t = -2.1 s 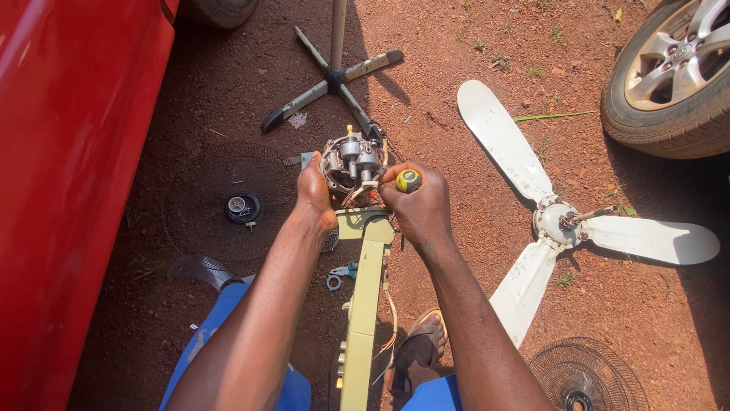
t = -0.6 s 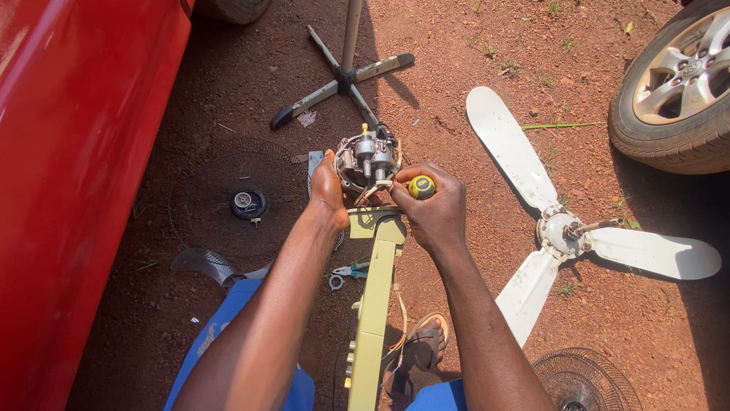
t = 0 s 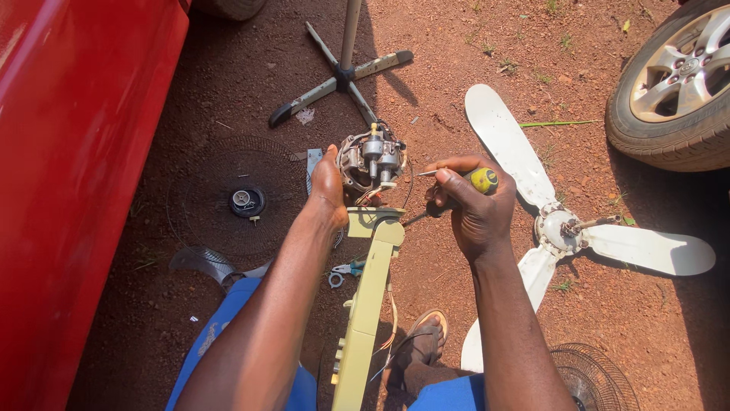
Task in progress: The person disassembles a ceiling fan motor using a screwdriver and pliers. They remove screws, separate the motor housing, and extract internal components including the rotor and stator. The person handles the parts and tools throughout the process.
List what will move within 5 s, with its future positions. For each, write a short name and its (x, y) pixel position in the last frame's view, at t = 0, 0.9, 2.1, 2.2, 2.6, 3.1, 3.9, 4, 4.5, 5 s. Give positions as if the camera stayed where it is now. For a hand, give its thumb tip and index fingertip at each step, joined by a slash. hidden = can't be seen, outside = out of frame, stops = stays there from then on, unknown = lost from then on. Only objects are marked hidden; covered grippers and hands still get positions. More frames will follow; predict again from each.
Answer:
fan motor with pale green control column: (371, 171) (319, 155) (224, 241) (226, 239) (222, 233) (276, 160) (363, 199) (367, 179) (363, 180) (356, 181)
yellow and black screwdriver: (453, 199) (444, 206) (287, 218) (284, 221) (277, 220) (373, 181) (480, 275) (497, 252) (525, 203) (461, 219)
long metal screw: (428, 174) (435, 161) (258, 207) hidden hidden hidden hidden hidden hidden hidden
left hand: (331, 145)/(365, 151) (266, 132)/(304, 118) (194, 251)/(210, 240) (193, 250)/(208, 244) (189, 239)/(208, 230) (226, 148)/(261, 138) (323, 161)/(356, 165) (329, 151)/(369, 157) (334, 136)/(373, 149) (320, 138)/(351, 146)
right hand: (440, 171)/(443, 163) (447, 174)/(449, 166) (265, 201)/(266, 206) (263, 203)/(264, 209) (258, 204)/(263, 211) (358, 138)/(358, 134) (504, 237)/(473, 221) (526, 230)/(496, 211) (560, 205)/(549, 197) (467, 241)/(506, 221)

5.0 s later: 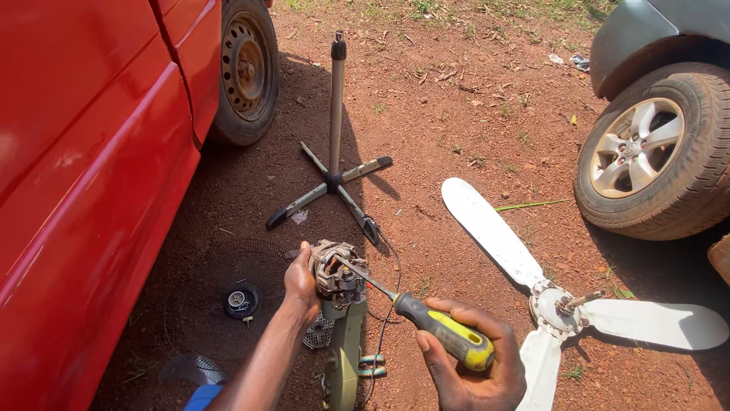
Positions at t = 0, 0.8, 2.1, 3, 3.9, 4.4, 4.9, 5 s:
fan motor with pale green control column: (339, 279) (342, 278) (342, 276) (342, 278) (341, 277) (342, 279) (348, 285) (353, 287)
yellow and black screwdriver: (417, 312) (401, 312) (403, 316) (399, 317) (407, 307) (424, 301) (435, 300) (439, 303)
left hand: (305, 242)/(334, 247) (305, 238)/(331, 246) (305, 240)/(333, 247) (305, 243)/(334, 248) (304, 243)/(332, 247) (310, 240)/(330, 252) (321, 245)/(341, 256) (320, 246)/(335, 258)
right hand: (425, 332)/(457, 311) (412, 330)/(440, 313) (412, 335)/(441, 318) (410, 335)/(436, 319) (425, 325)/(446, 306) (446, 319)/(452, 294) (454, 318)/(466, 294) (466, 302)/(468, 300)

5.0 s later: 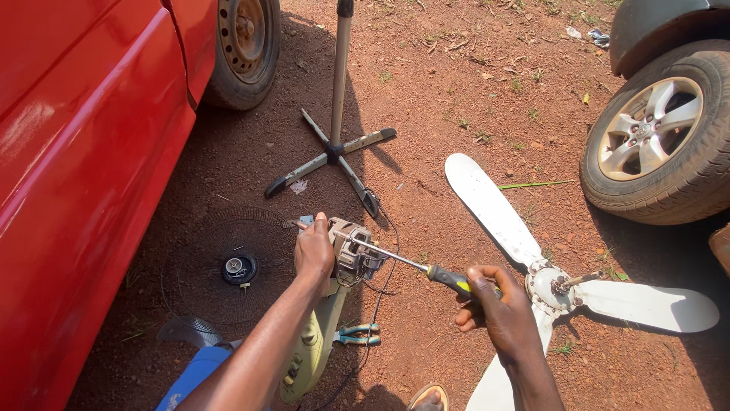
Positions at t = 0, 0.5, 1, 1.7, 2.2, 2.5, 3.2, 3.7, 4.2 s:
left hand: (319, 214)/(334, 227) (330, 222)/(337, 245) (330, 222)/(335, 237) (328, 223)/(338, 238) (332, 223)/(339, 242) (331, 223)/(340, 244) (328, 220)/(337, 240) (324, 220)/(335, 240) (345, 221)/(346, 239)
right hand: (466, 275)/(468, 273) (476, 266)/(473, 270) (477, 272)/(476, 269) (479, 266)/(476, 270) (489, 268)/(484, 263) (483, 273)/(483, 263) (479, 274)/(480, 269) (471, 266)/(462, 271) (485, 266)/(474, 273)

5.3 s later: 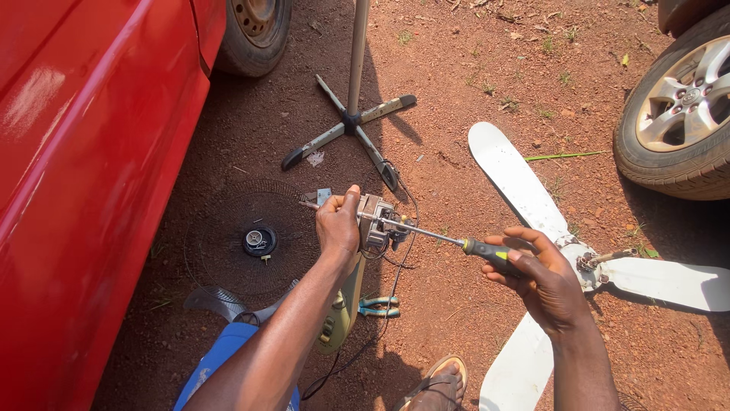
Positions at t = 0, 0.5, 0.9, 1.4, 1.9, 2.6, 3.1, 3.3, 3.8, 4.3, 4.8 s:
fan motor with pale green control column: (374, 227) (376, 226) (376, 227) (378, 226) (375, 224) (353, 216) (344, 217) (346, 217) (352, 219) stops
yellow and black screwdriver: (473, 247) (473, 256) (479, 246) (478, 247) (472, 251) (455, 224) (441, 229) (446, 223) (451, 230) (455, 235) (458, 228)
left hand: (353, 189)/(358, 209) (359, 186)/(362, 208) (360, 189)/(363, 209) (356, 189)/(360, 210) (354, 186)/(359, 207) (333, 176)/(337, 196) (320, 182)/(320, 202) (324, 182)/(327, 201) (329, 181)/(334, 199) (335, 182)/(339, 201) (336, 182)/(339, 203)
right hand: (517, 253)/(509, 239) (505, 244)/(495, 243) (525, 246)/(516, 240) (531, 241)/(512, 241) (510, 246)/(500, 247) (495, 219)/(491, 219) (478, 220)/(471, 229) (477, 236)/(486, 221) (478, 245)/(488, 222) (489, 217)/(485, 218) (500, 233)/(499, 220)

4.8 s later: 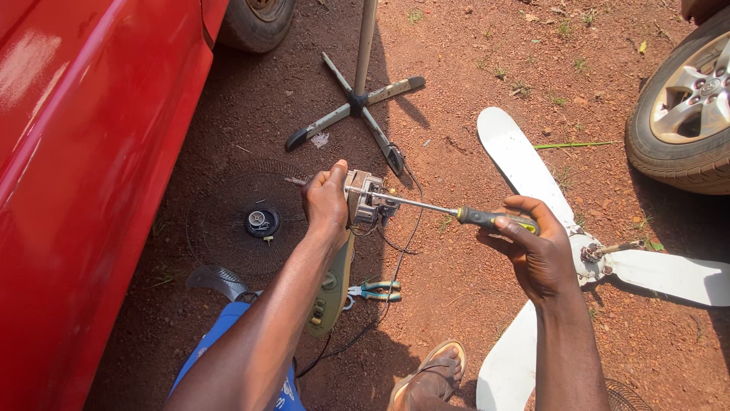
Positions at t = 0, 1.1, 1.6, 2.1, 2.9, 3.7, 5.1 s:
right hand: (510, 220)/(509, 207) (502, 211)/(495, 208) (506, 228)/(501, 216) (499, 208)/(483, 218) (506, 217)/(500, 218) (508, 227)/(506, 213) (504, 234)/(513, 211)

